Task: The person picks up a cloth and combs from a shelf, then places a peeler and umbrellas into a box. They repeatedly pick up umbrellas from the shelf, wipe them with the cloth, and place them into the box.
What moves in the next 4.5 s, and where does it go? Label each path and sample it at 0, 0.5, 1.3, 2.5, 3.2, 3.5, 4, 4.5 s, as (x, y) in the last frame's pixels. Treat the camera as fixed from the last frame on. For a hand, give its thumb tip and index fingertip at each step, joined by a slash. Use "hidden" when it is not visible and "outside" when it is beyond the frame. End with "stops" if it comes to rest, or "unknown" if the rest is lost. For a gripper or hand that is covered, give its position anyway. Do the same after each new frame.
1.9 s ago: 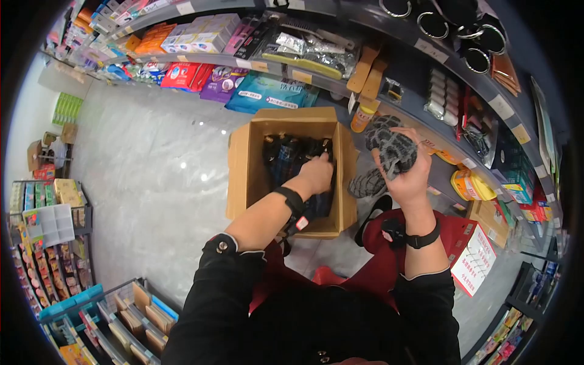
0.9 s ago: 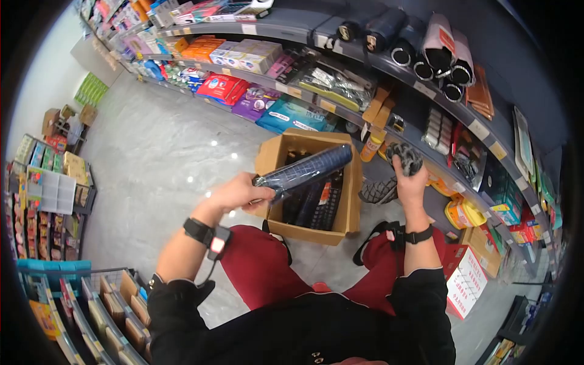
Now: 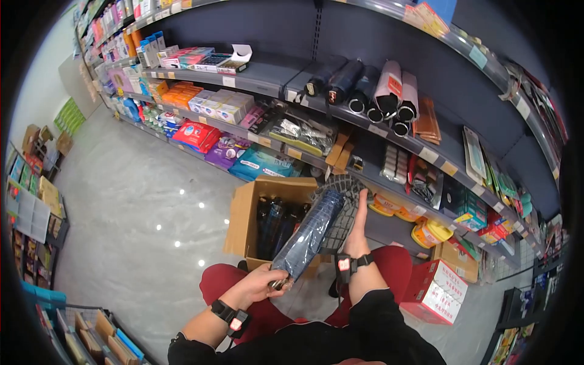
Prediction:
gray checked cloth: (343, 208) (287, 256) (327, 198) (318, 212) (309, 217) (330, 207) (345, 197) (343, 199)
navy folded umbrella: (308, 235) (295, 190) (297, 193) (311, 66) (309, 68) (304, 71) stops
blue plaid folded umbrella: (271, 224) (271, 224) (271, 224) (271, 224) (271, 224) (271, 224) (269, 236) (265, 246)
left hand: (285, 274)/(288, 277) (289, 241)/(282, 234) (294, 241)/(288, 232) (306, 73)/(292, 81) (293, 84)/(290, 75) (283, 137)/(281, 133) (284, 212)/(287, 207) (259, 242)/(259, 240)
right hand: (366, 188)/(333, 188) (309, 217)/(286, 218) (317, 197)/(323, 190) (329, 225)/(323, 202) (320, 225)/(314, 208) (330, 208)/(334, 194) (343, 201)/(346, 190) (342, 203)/(345, 188)

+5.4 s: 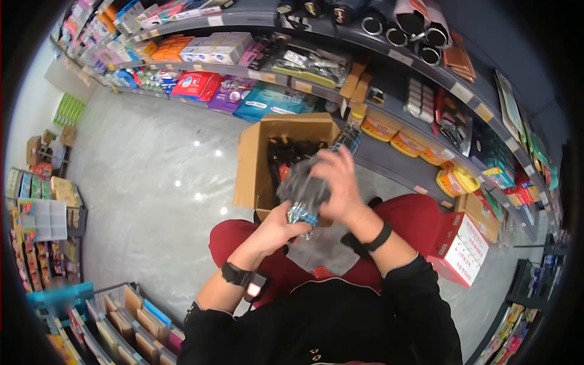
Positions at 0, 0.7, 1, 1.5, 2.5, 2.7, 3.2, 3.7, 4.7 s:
gray checked cloth: (304, 185) (284, 156) (312, 170) (357, 127) (318, 91) (282, 163) (323, 120) (299, 182) (329, 158)
blue plaid folded umbrella: (327, 166) (321, 153) (293, 141) (313, 176) (298, 166) (286, 174) (293, 172) (236, 88) outside
left hand: (310, 229)/(310, 217) (307, 210)/(310, 206) (291, 201)/(275, 190) (291, 230)/(284, 212) (300, 195)/(301, 197) (292, 193)/(292, 195) (293, 210)/(295, 196) (244, 152)/(240, 142) outside
right hand: (317, 195)/(315, 174) (344, 154)/(302, 158) (289, 202)/(295, 175) (361, 98)/(357, 101) (323, 89)/(316, 83) (292, 184)/(288, 148) (327, 118)/(333, 109) (300, 165)/(293, 165) (330, 168)/(336, 158)

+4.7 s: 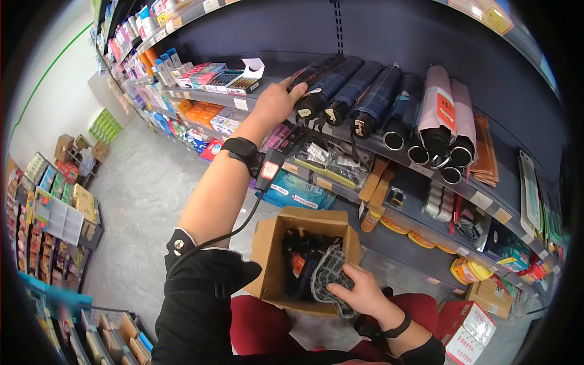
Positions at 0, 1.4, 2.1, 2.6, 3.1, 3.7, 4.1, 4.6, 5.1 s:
gray checked cloth: (331, 276) (376, 253) (372, 252) (350, 269) (369, 255) (338, 292) (345, 290) (289, 286) (351, 270)
blue plaid folded umbrella: (315, 73) hidden hidden (305, 81) stops
navy folded umbrella with orange label: hidden (310, 277) (300, 266) (292, 261) (317, 300) (334, 280) (322, 276) (303, 294) (247, 221)
left hand: (303, 87)/(287, 83) (320, 263)/(332, 251) (284, 278)/(287, 272) (277, 299)/(280, 292) (288, 351)/(295, 342) (301, 321)/(287, 300) (305, 334)/(308, 327) (289, 326)/(287, 313) (240, 292)/(235, 275)
right hand: (330, 287)/(339, 275) (381, 252)/(383, 241) (375, 253)/(377, 246) (342, 289)/(353, 272) (371, 249)/(351, 247) (350, 274)/(328, 268) (345, 272)/(328, 268) (305, 296)/(302, 285) (352, 262)/(343, 258)

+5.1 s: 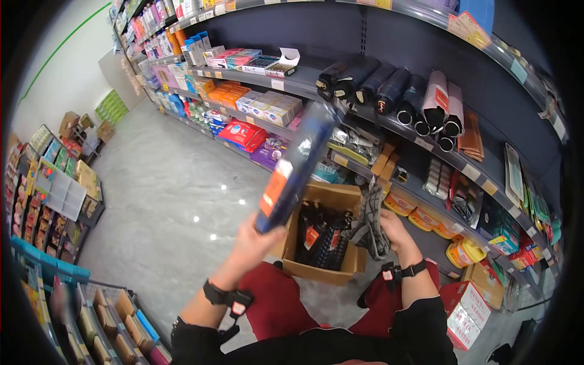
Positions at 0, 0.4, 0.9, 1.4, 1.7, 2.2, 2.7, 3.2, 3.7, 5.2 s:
gray checked cloth: (370, 224) (368, 215) (370, 222) (356, 225) (356, 226) (402, 202) (398, 204) (395, 202) (393, 202) (374, 215)
navy folded umbrella with orange label: (295, 166) (297, 62) (322, 63) (324, 64) (323, 64) hidden hidden hidden hidden hidden
blue plaid folded umbrella with orange label: (312, 235) (312, 235) (312, 235) (312, 235) (312, 235) (312, 235) (312, 235) (321, 235) (313, 236) (331, 248)
left hand: (282, 230)/(277, 217) (289, 92)/(275, 94) (307, 67)/(302, 81) (306, 70)/(300, 73) (305, 84)/(301, 82) (326, 222)/(328, 213) (326, 230)/(333, 217) (319, 244)/(326, 235) (308, 242)/(308, 235) (297, 270)/(302, 272)
right hand: (371, 215)/(363, 214) (368, 219)/(367, 213) (369, 225)/(374, 219) (355, 231)/(361, 223) (354, 229)/(360, 222) (406, 204)/(404, 196) (399, 205)/(400, 195) (394, 205)/(395, 195) (392, 204)/(392, 198) (380, 196)/(369, 200)

